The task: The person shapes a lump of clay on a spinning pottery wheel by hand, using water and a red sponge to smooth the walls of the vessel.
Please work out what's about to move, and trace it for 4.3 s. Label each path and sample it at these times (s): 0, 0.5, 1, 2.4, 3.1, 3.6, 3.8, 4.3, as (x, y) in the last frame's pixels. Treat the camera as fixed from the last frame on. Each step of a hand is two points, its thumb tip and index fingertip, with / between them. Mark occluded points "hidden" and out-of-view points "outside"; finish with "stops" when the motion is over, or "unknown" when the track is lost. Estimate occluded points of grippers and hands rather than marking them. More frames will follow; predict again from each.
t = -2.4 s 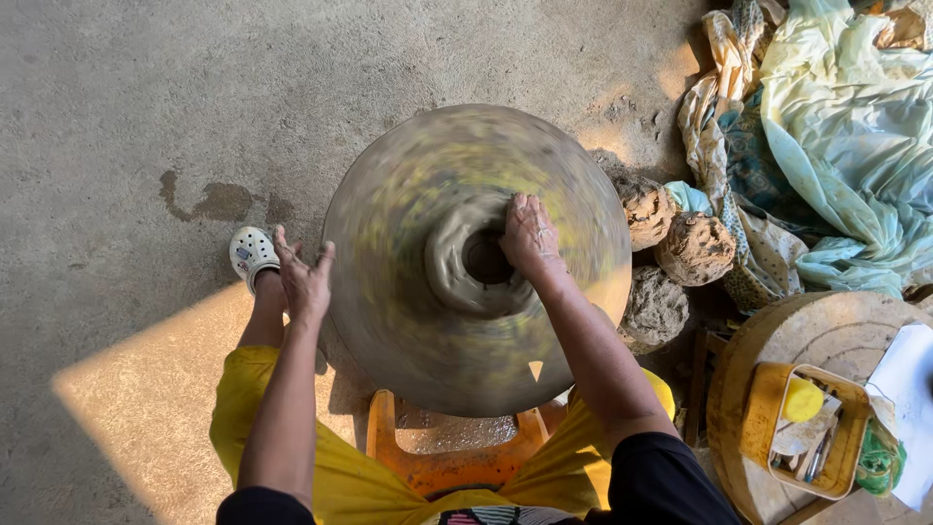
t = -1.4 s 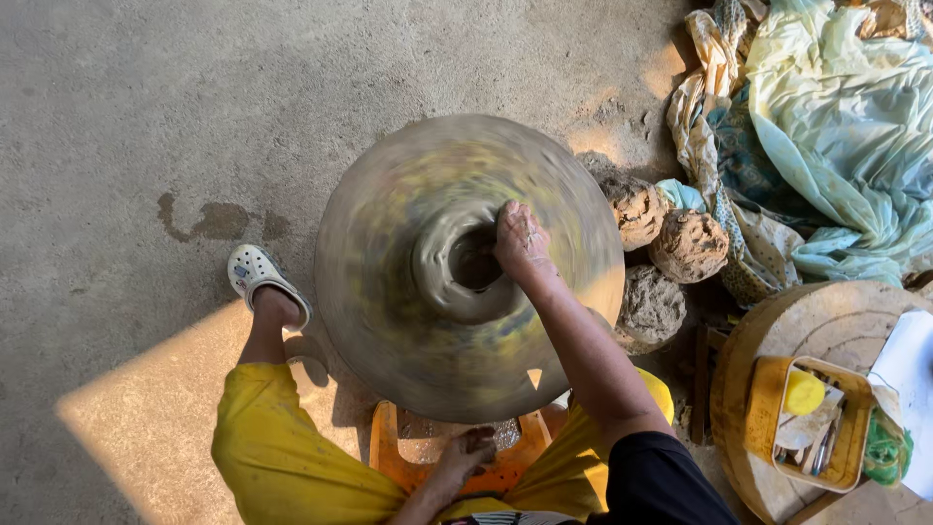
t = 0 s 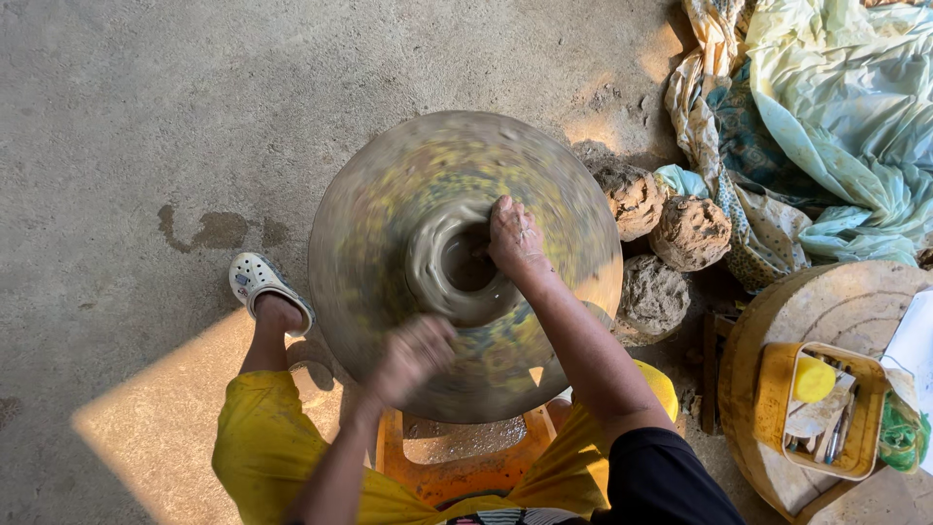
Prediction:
left hand: (446, 351)/(448, 342) (412, 381)/(376, 391) (320, 273)/(293, 274) (416, 373)/(418, 372) (356, 267)/(345, 248) (418, 382)/(422, 379) (498, 443)/(489, 427) (503, 458)/(492, 435)
right hand: (480, 250)/(504, 209) (493, 240)/(506, 209) (491, 239)/(505, 213) (490, 235)/(499, 209) (496, 232)/(501, 208) (495, 235)/(500, 209) (492, 235)/(500, 213) (490, 244)/(504, 190)

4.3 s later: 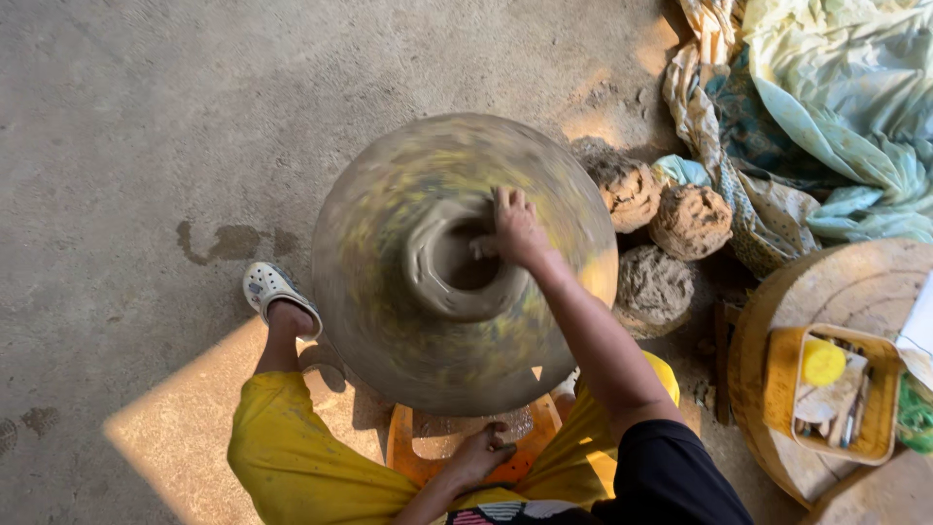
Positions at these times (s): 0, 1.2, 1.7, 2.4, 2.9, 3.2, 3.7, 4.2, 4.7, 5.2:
left hand: (514, 450)/(503, 429) (489, 460)/(478, 431) (484, 466)/(475, 435) (453, 459)/(446, 426) (456, 454)/(448, 421) (458, 455)/(449, 422) (455, 454)/(447, 420) (451, 451)/(443, 419) stops
right hand: (488, 239)/(499, 185) (606, 265)/(590, 245) (606, 282)/(605, 259) (583, 432)/(589, 436) (582, 504)/(609, 483) (641, 514)/(626, 477) (578, 479)/(576, 477) (582, 433)/(587, 434) (597, 462)/(622, 442) (648, 473)/(664, 468)

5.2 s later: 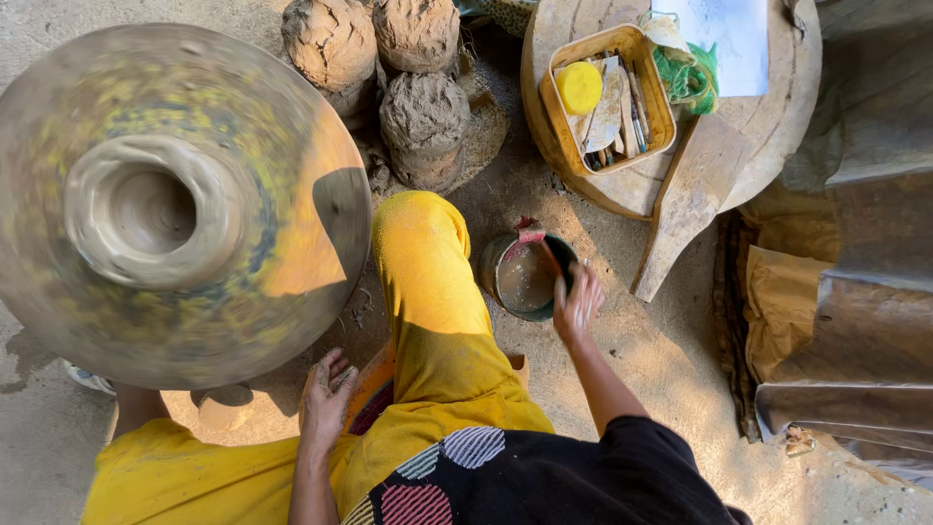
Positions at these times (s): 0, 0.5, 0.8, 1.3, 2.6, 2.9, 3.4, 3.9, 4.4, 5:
round pottery wheel: (176, 206) (176, 206) (176, 206) (176, 206) (176, 206) (176, 206) (176, 206) (176, 206) (176, 206) (234, 197)
red sponge cloth strip: (529, 233) (542, 236) hidden hidden (533, 256) (543, 282) (606, 311) (661, 268) (565, 211) (584, 45)
left hand: (353, 372)/(338, 350) (349, 375)/(331, 354) (353, 376)/(335, 353) (349, 378)/(331, 354) (314, 385)/(287, 346) (490, 340)/(501, 291) (602, 304)/(618, 301) (673, 286)/(699, 259) (700, 191)/(725, 177) (127, 312)/(120, 322)
right hand: (558, 277)/(572, 263) (535, 242)/(536, 236) (507, 289)/(498, 282) (522, 243)/(524, 246) (537, 246)/(535, 246) (552, 281)/(562, 259) (568, 323)/(575, 320) (540, 307)/(535, 289) (610, 253)/(632, 205) outside

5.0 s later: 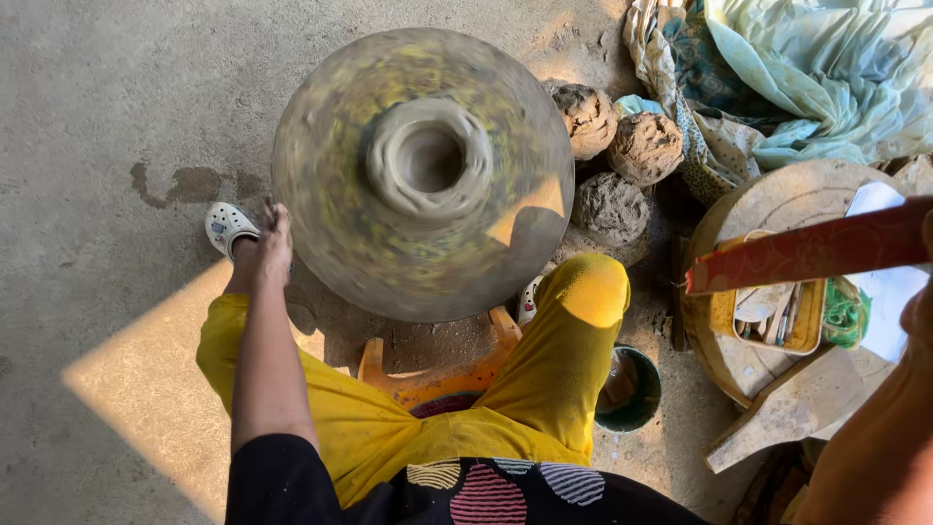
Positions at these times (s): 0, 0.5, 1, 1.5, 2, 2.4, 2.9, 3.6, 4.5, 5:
round pottery wheel: (423, 175) (421, 160) (432, 166) (435, 181) (435, 180) (434, 181) (434, 184) (435, 192) (429, 177) (435, 184)
red sponge cloth strip: (809, 248) (579, 39) (471, 131) (434, 157) (436, 161) (433, 161) (434, 160) (431, 163) (439, 158) (439, 159)
left hand: (288, 205)/(267, 207) (401, 283)/(373, 299) (311, 223)/(263, 220) (331, 224)/(288, 220) (297, 223)/(283, 225) (368, 289)/(355, 296) (351, 276)/(323, 284) (422, 323)/(420, 326) (278, 178)/(248, 171) (493, 344)/(493, 342)
right hand: (891, 224)/(922, 195) outside (547, 84)/(566, 62) (452, 152)/(469, 127) (453, 155)/(469, 130) (450, 154)/(465, 131) (450, 150)/(467, 128) (450, 155)/(467, 135) (457, 151)/(475, 131) (460, 151)/(474, 131)

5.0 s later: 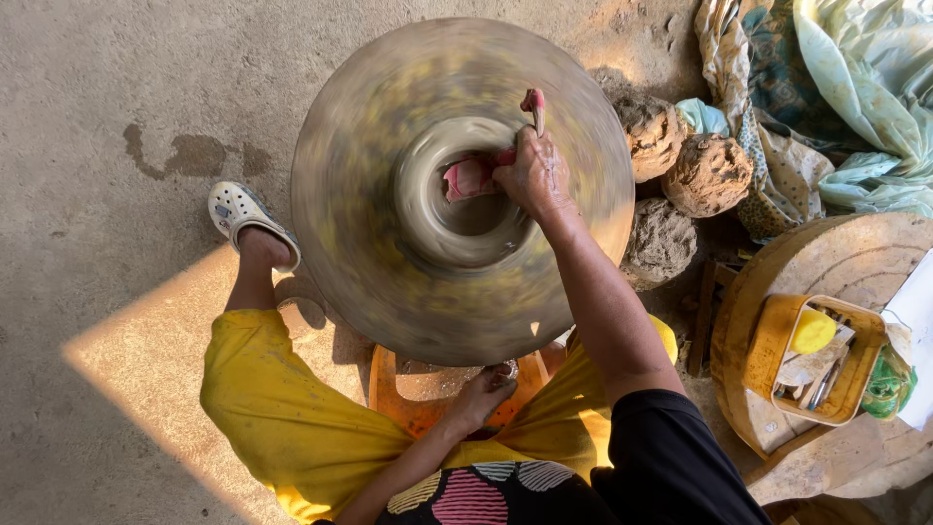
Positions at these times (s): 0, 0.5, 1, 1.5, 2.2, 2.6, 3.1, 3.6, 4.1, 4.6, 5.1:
left hand: (510, 381)/(506, 371) (441, 342)/(445, 333) (319, 274)/(307, 277) (503, 392)/(500, 380) (305, 277)/(303, 268) (287, 228)/(237, 223) (394, 319)/(349, 316) (401, 326)/(394, 325) (456, 361)/(463, 356) (427, 325)/(428, 336) (504, 393)/(499, 369)

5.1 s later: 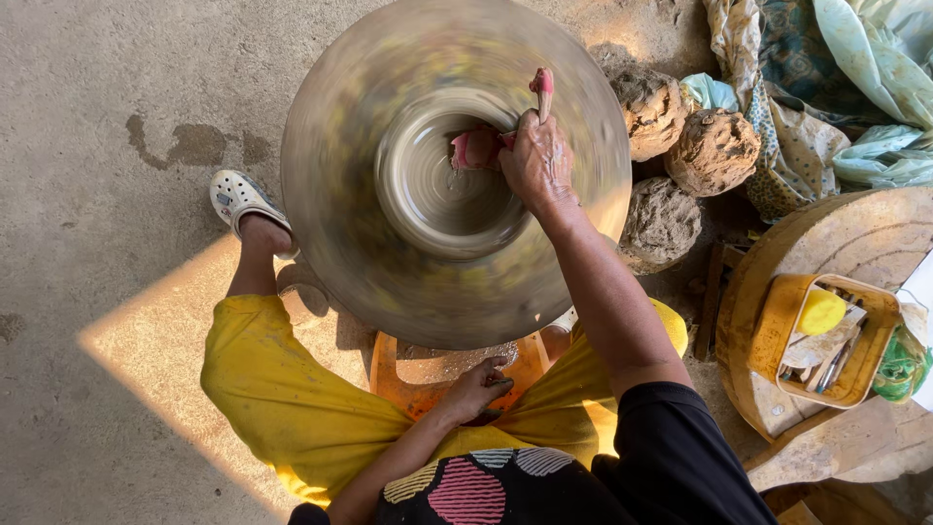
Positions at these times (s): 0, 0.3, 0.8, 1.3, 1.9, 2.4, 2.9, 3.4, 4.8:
left hand: (510, 385)/(506, 361) (510, 385)/(505, 361) (510, 390)/(502, 365) (509, 405)/(503, 378) (312, 222)/(302, 218) (520, 398)/(520, 383) (288, 166)/(259, 162) (280, 193)/(236, 187) (299, 207)/(259, 195)

